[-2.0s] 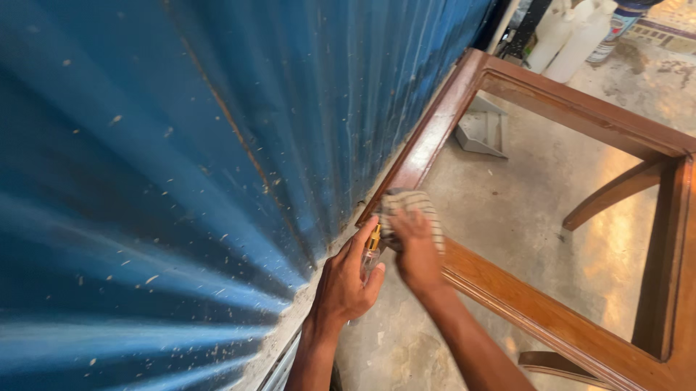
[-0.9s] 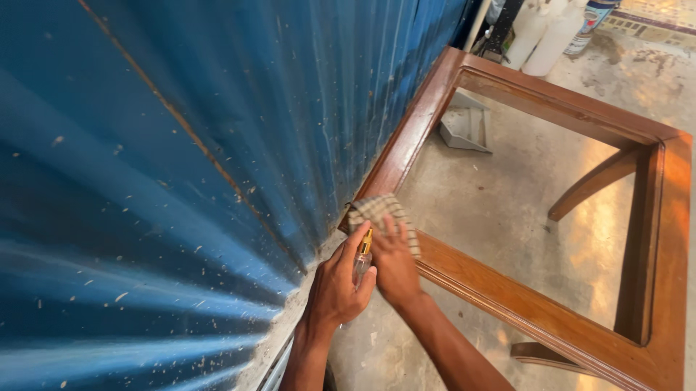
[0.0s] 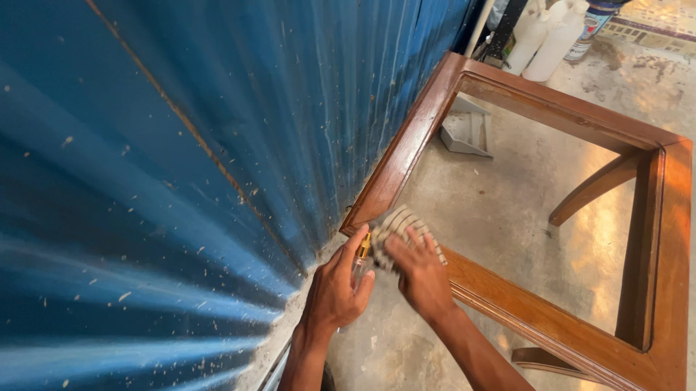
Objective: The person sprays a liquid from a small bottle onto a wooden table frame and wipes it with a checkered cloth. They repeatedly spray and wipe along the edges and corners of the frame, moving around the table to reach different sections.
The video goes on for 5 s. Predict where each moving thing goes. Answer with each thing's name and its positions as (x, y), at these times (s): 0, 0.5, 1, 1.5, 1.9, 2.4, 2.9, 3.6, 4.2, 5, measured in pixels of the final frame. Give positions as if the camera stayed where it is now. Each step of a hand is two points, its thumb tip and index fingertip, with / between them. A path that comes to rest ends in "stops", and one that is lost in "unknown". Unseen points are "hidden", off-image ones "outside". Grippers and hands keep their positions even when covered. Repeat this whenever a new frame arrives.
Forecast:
small clear spray bottle with gold top: (360, 258) (364, 264) (366, 261) (376, 258) (380, 260) (388, 263) (390, 264) (401, 265) (435, 284) (443, 287)
checkered cloth: (405, 235) (405, 243) (402, 239) (418, 253) (415, 253) (425, 253) (438, 250) (448, 266) (476, 281) (474, 276)
left hand: (368, 274)/(361, 225) (373, 272)/(367, 222) (373, 272)/(367, 223) (383, 272)/(377, 224) (387, 271)/(383, 222) (393, 271)/(391, 222) (397, 273)/(397, 223) (407, 274)/(406, 226) (444, 297)/(452, 246) (448, 300)/(457, 252)
right hand: (401, 261)/(383, 244) (404, 278)/(379, 253) (399, 280)/(374, 255) (416, 292)/(390, 265) (411, 293)/(389, 268) (419, 286)/(400, 256) (436, 287)/(416, 249) (462, 299)/(438, 267) (492, 276)/(483, 265) (497, 271)/(474, 263)

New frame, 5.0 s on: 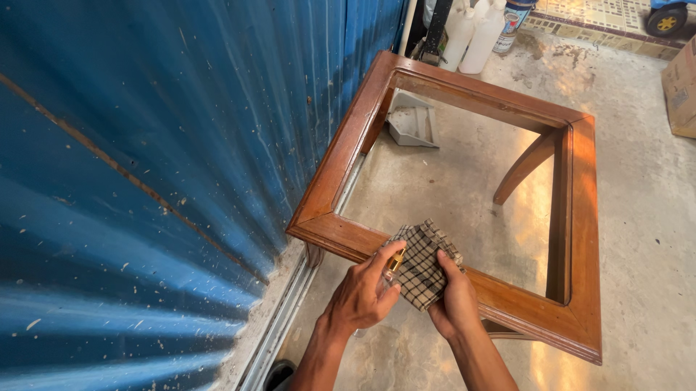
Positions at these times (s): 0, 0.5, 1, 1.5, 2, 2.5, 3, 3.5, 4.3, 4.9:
small clear spray bottle with gold top: (389, 274) (385, 275) (340, 256) (328, 248) (316, 250) (311, 250) (302, 248) (312, 248) (322, 249) (329, 251)
checkered cloth: (423, 262) (424, 262) (449, 242) (391, 240) (366, 236) (348, 226) (329, 223) (326, 228) (374, 232) (389, 239)
left hand: (395, 285)/(400, 239) (388, 290)/(397, 245) (349, 263)/(340, 218) (335, 256)/(324, 209) (325, 259)/(313, 212) (319, 258)/(307, 212) (314, 258)/(297, 213) (321, 258)/(307, 213) (330, 259)/(320, 213) (336, 259)/(328, 212)
right hand: (442, 254)/(423, 249) (442, 253)/(424, 249) (452, 240)/(451, 227) (390, 270)/(380, 239) (375, 268)/(353, 239) (357, 256)/(333, 229) (329, 266)/(313, 250) (322, 274)/(310, 263) (378, 263)/(361, 236) (385, 269)/(374, 236)

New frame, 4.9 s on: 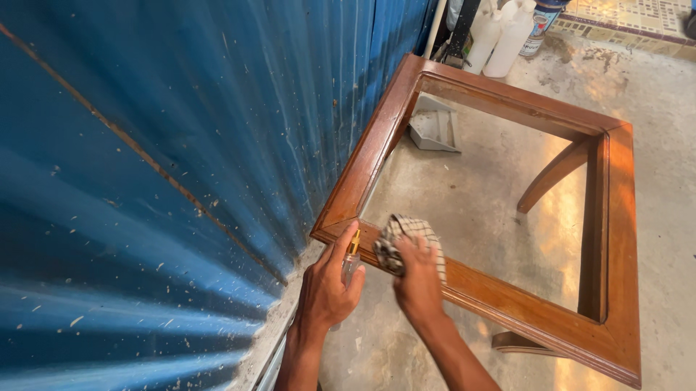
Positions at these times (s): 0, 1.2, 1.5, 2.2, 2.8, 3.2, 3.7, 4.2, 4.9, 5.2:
small clear spray bottle with gold top: (351, 257) (362, 260) (369, 261) (379, 265) (392, 278) (410, 292) (424, 302) (437, 316) (458, 319) (460, 321)
checkered cloth: (410, 245) (427, 252) (461, 266) (453, 264) (450, 267) (489, 273) (501, 275) (500, 281) (485, 278) (523, 288)
left hand: (358, 266)/(351, 219) (368, 271)/(365, 222) (375, 272)/(373, 224) (384, 276)/(385, 229) (398, 289)/(405, 241) (413, 305)/(423, 254) (429, 315)/(439, 263) (442, 329)/(448, 277) (463, 330)/(468, 278) (466, 335)/(471, 281)
right hand: (405, 276)/(395, 242) (426, 285)/(410, 253) (456, 296)/(445, 263) (447, 295)/(433, 262) (451, 307)/(434, 271) (478, 302)/(468, 266) (492, 300)/(485, 269) (501, 312)/(483, 281) (491, 315)/(468, 286) (528, 323)/(510, 289)

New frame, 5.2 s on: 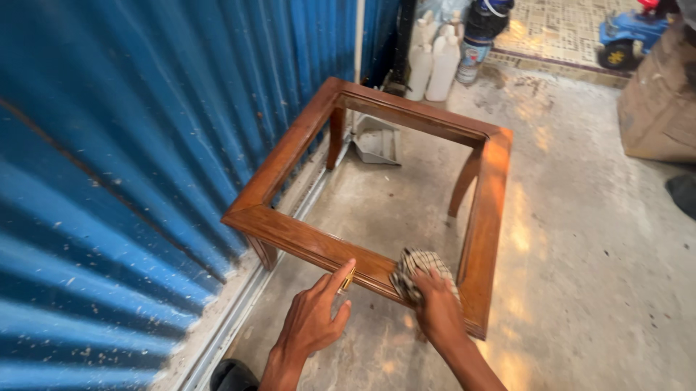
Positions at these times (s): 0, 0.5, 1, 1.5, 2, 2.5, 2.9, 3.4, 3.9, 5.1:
small clear spray bottle with gold top: (340, 291) (356, 292) (363, 297) (370, 307) (394, 316) (410, 325) (402, 337) (382, 332) (379, 336) (375, 334)
checkered cloth: (424, 275) (435, 282) (443, 287) (450, 282) (461, 284) (469, 287) (464, 305) (478, 314) (473, 314) (459, 304)
left hand: (346, 303)/(351, 256) (358, 305)/(366, 260) (366, 312)/(374, 265) (375, 321)/(379, 272) (402, 330)/(399, 278) (419, 338)/(416, 285) (409, 352)/(412, 298) (384, 350)/(392, 296) (386, 355)/(392, 299) (379, 350)/(383, 298)
right hand: (427, 306)/(413, 276) (431, 313)/(419, 283) (437, 315)/(423, 287) (450, 312)/(429, 284) (464, 313)/(443, 285) (473, 316)/(453, 287) (473, 347)/(447, 314) (483, 353)/(457, 325) (470, 347)/(452, 326) (458, 335)/(436, 310)

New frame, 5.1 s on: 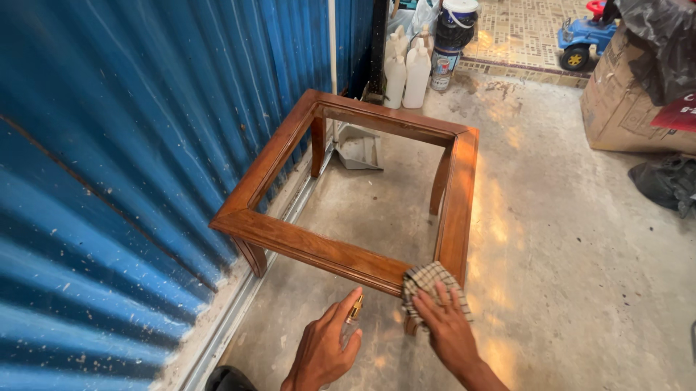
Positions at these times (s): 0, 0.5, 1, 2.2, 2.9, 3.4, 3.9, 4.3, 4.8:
small clear spray bottle with gold top: (351, 318) (346, 319) (342, 320) (334, 318) (332, 314) (325, 302) (323, 298) (320, 295) (308, 292)
checkered cloth: (434, 291) (422, 286) (423, 281) (394, 281) (395, 279) (383, 283) (379, 273) (371, 269) (373, 268)
left hand: (356, 333)/(357, 284) (353, 332)/(353, 286) (348, 334)/(347, 288) (342, 331)/(340, 283) (339, 327)/(337, 278) (332, 314)/(331, 266) (325, 313)/(328, 265) (322, 309)/(325, 262) (313, 306)/(311, 259)
right hand: (436, 321)/(413, 299) (415, 320)/(400, 291) (420, 306)/(399, 286) (398, 310)/(375, 290) (399, 313)/(377, 289) (391, 313)/(365, 295) (380, 303)/(358, 290) (377, 300)/(351, 284) (375, 297)/(350, 280)

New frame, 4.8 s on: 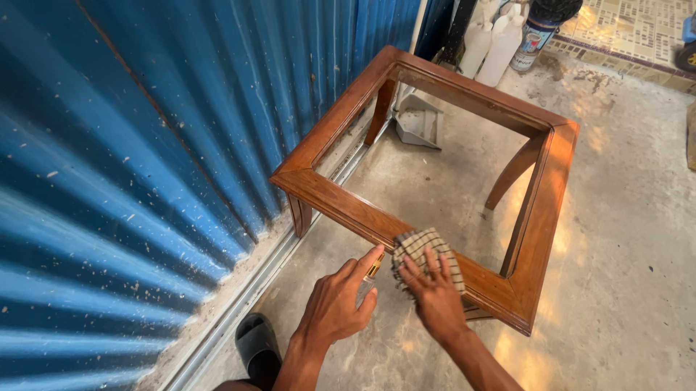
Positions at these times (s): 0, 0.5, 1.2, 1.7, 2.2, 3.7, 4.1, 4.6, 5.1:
small clear spray bottle with gold top: (369, 277) (355, 276) (344, 268) (338, 266) (333, 259) (287, 236) (285, 235) (282, 238) (269, 234)
checkered cloth: (427, 260) (409, 252) (409, 251) (405, 252) (398, 246) (367, 230) (363, 223) (352, 218) (338, 212)
left hand: (371, 292)/(378, 242) (359, 290)/(365, 240) (348, 282)/(356, 232) (340, 280)/(351, 231) (335, 273)/(345, 225) (296, 249)/(296, 199) (296, 246)/(294, 194) (290, 250)/(291, 200) (278, 247)/(276, 199)
right hand: (423, 290)/(401, 267) (408, 285)/(385, 257) (413, 285)/(387, 256) (406, 285)/(382, 257) (396, 280)/(372, 250) (366, 263)/(343, 235) (366, 255)/(342, 227) (353, 250)/(330, 225) (343, 245)/(317, 223)

